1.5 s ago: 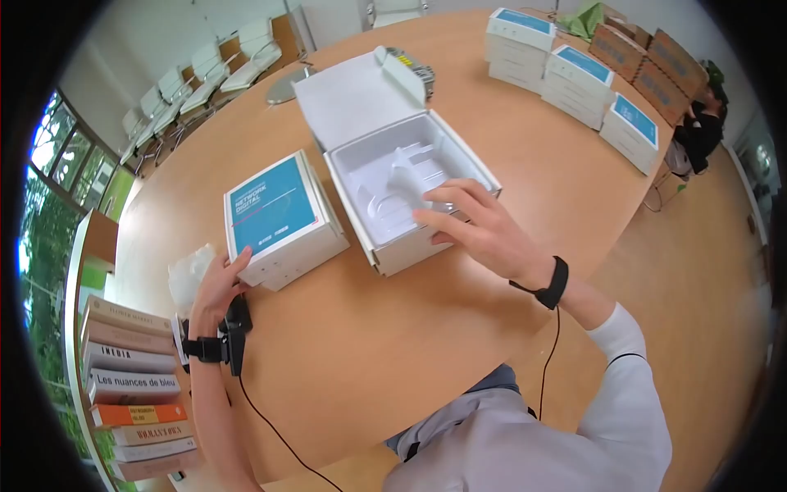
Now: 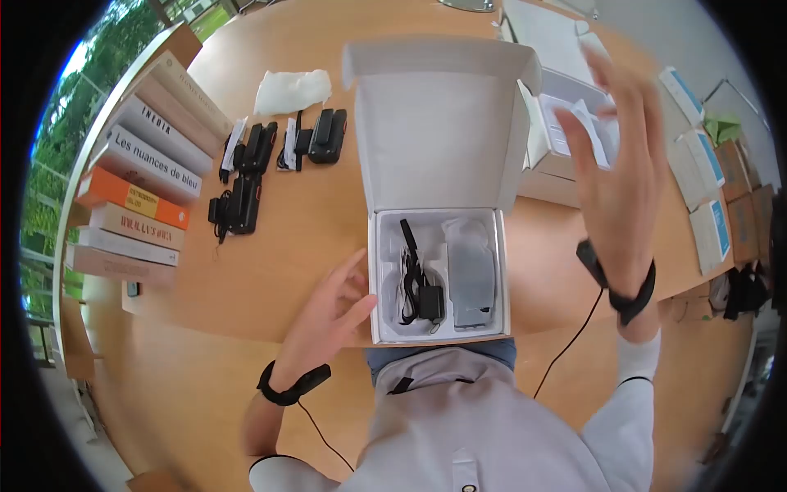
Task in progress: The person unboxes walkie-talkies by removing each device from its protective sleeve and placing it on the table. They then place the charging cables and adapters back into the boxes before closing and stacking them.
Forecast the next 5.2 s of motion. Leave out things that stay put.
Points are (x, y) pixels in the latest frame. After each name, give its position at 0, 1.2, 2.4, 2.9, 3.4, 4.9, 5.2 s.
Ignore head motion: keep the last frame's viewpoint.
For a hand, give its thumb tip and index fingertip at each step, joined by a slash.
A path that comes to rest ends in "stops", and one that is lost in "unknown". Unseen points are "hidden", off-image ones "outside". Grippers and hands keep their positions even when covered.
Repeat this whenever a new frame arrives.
black walkie-talkie: (471, 277) (489, 228) (434, 218) (407, 211) (310, 223) (317, 195) (317, 195)
white protective sleeve: (470, 264) (498, 224) (413, 243) (268, 208) (243, 199) (290, 89) (302, 88)
left hand: (377, 303)/(363, 254) (498, 274)/(485, 218) (392, 315)/(371, 273) (269, 225)/(329, 225) (255, 231)/(285, 218) (269, 94)/(266, 83) (287, 85)/(290, 71)
right hand: (555, 120)/(559, 76) (570, 228)/(563, 210) (467, 208)/(430, 169) (380, 214)/(401, 149) (302, 263)/(252, 195) (468, 221)/(443, 165) (497, 237)/(482, 199)

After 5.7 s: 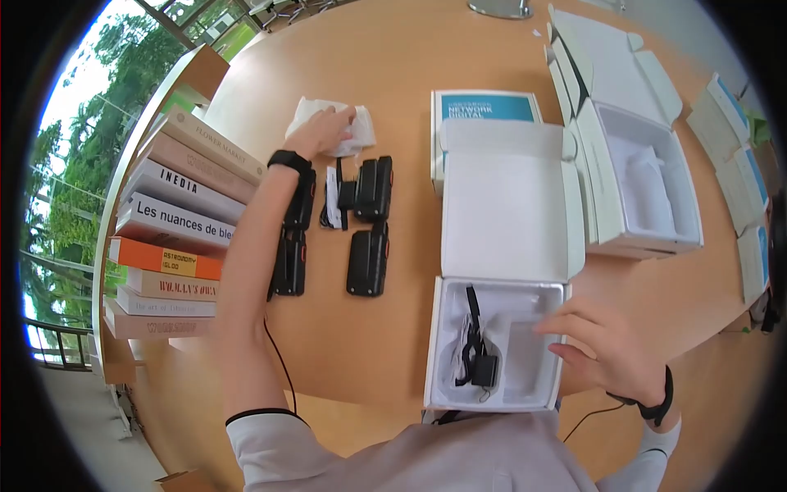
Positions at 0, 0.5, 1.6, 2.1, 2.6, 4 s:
white cardboard box with teal lid: (497, 344) (496, 342) (487, 331) (494, 334) (498, 336) (717, 171)
black charger and cable bundle: (477, 357) (477, 357) (475, 335) (292, 266) (328, 249) hidden
left hand: (348, 136)/(346, 120) (476, 373)/(448, 331) (486, 364)/(478, 309) (318, 297)/(276, 240) (337, 273)/(314, 227) (436, 188)/(413, 136)
right hand: (556, 352)/(545, 331) (525, 366)/(518, 358) (542, 377)/(534, 373) (540, 380)/(530, 374) (534, 390)/(521, 380) (717, 254)/(742, 231)

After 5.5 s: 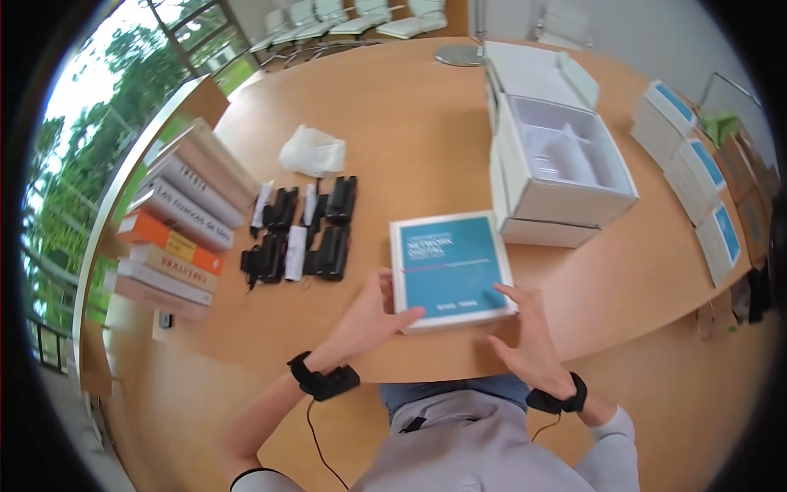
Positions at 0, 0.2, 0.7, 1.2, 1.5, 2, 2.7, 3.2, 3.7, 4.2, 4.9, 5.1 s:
white cardboard box with teal lid: (450, 269) (448, 297) (443, 324) (449, 319) (447, 321) (445, 319) (449, 312) stops
black walkie-talkie: hidden hidden hidden (473, 327) (472, 329) (475, 326) (456, 303) (417, 313) (385, 333) (338, 323) (273, 342) (265, 339)
white protective sleeve: hidden hidden hidden (473, 321) (472, 326) (475, 323) (467, 298) (418, 310) (383, 333) (333, 324) (227, 326) (229, 330)
left hand: (418, 303)/(399, 276) (409, 326)/(409, 314) (380, 346)/(386, 323) (391, 338)/(384, 304) (393, 337)/(383, 300) (392, 338)/(386, 303) (471, 339)/(469, 290) (423, 348)/(410, 295) (368, 362)/(365, 328) (348, 351)/(340, 323) (242, 343)/(257, 325) (242, 342)/(252, 329)
right hand: (496, 337)/(499, 285) (500, 356)/(496, 306) (512, 368)/(504, 352) (487, 290)/(484, 282) (487, 288)/(480, 275) (478, 291)/(473, 283) (517, 302)/(505, 288) (454, 308)/(431, 285) (373, 270)/(366, 264) (335, 311)/(339, 296) (273, 349)/(242, 317) (272, 365)/(238, 323)

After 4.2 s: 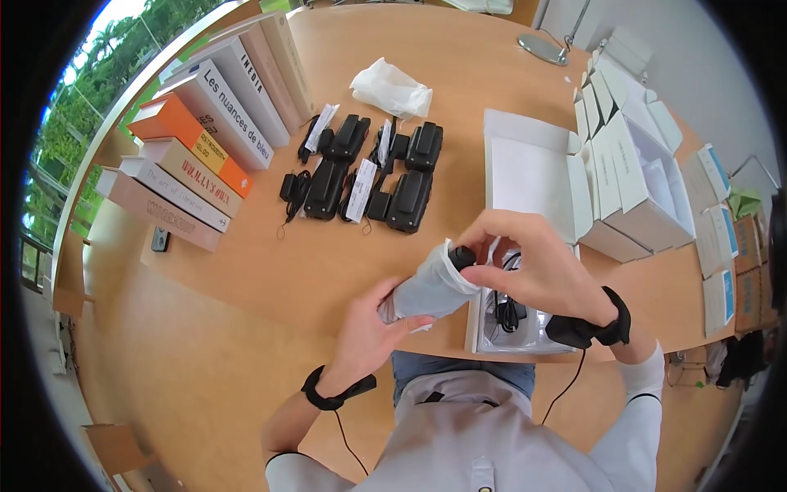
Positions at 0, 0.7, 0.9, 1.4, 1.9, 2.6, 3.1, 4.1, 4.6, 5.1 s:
white cardboard box with teal lid: (523, 305) (523, 305) (523, 305) (523, 305) (523, 305) (523, 305) (527, 295) (519, 289) stops
black walkie-talkie: (433, 285) (319, 293) (308, 287) (314, 257) (310, 252) stops
white protective sleeve: (430, 287) (260, 263) (258, 269) (270, 259) (235, 213) (401, 84) (394, 87) stops
black charger and cable bundle: (508, 307) (508, 307) (508, 307) (508, 307) (508, 307) (508, 307) (508, 307) (470, 210) (266, 245) (270, 254)
left hand: (431, 320)/(418, 284) (282, 291)/(303, 269) (276, 287)/(288, 272) (283, 277)/(295, 266) (246, 238)/(249, 225) (391, 72)/(403, 54) (528, 252)/(515, 211) (488, 237)/(477, 151) (279, 254)/(248, 208) (268, 264)/(254, 239)
right hand: (465, 274)/(470, 256) (342, 306)/(311, 259) (318, 324)/(288, 263) (326, 287)/(299, 239) (406, 264)/(365, 196) (576, 300)/(568, 272) (575, 291)/(566, 277) (568, 329)/(561, 318) (557, 326)/(551, 315) (538, 353)/(536, 332)

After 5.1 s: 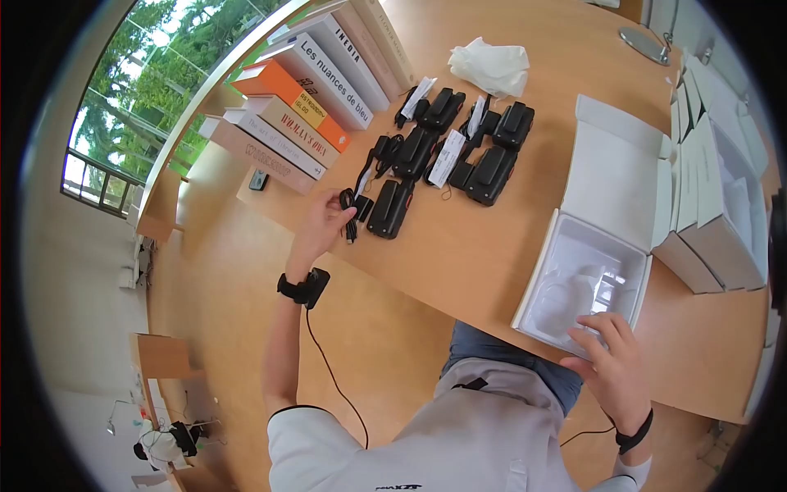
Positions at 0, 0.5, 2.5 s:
white cardboard box with teal lid: (585, 285) (586, 284) (588, 262)
left hand: (351, 211)/(342, 189) (360, 202)/(359, 182) (376, 206)/(419, 153)
right hand: (576, 358)/(579, 334) (580, 353)/(582, 333) (583, 374)/(590, 356)

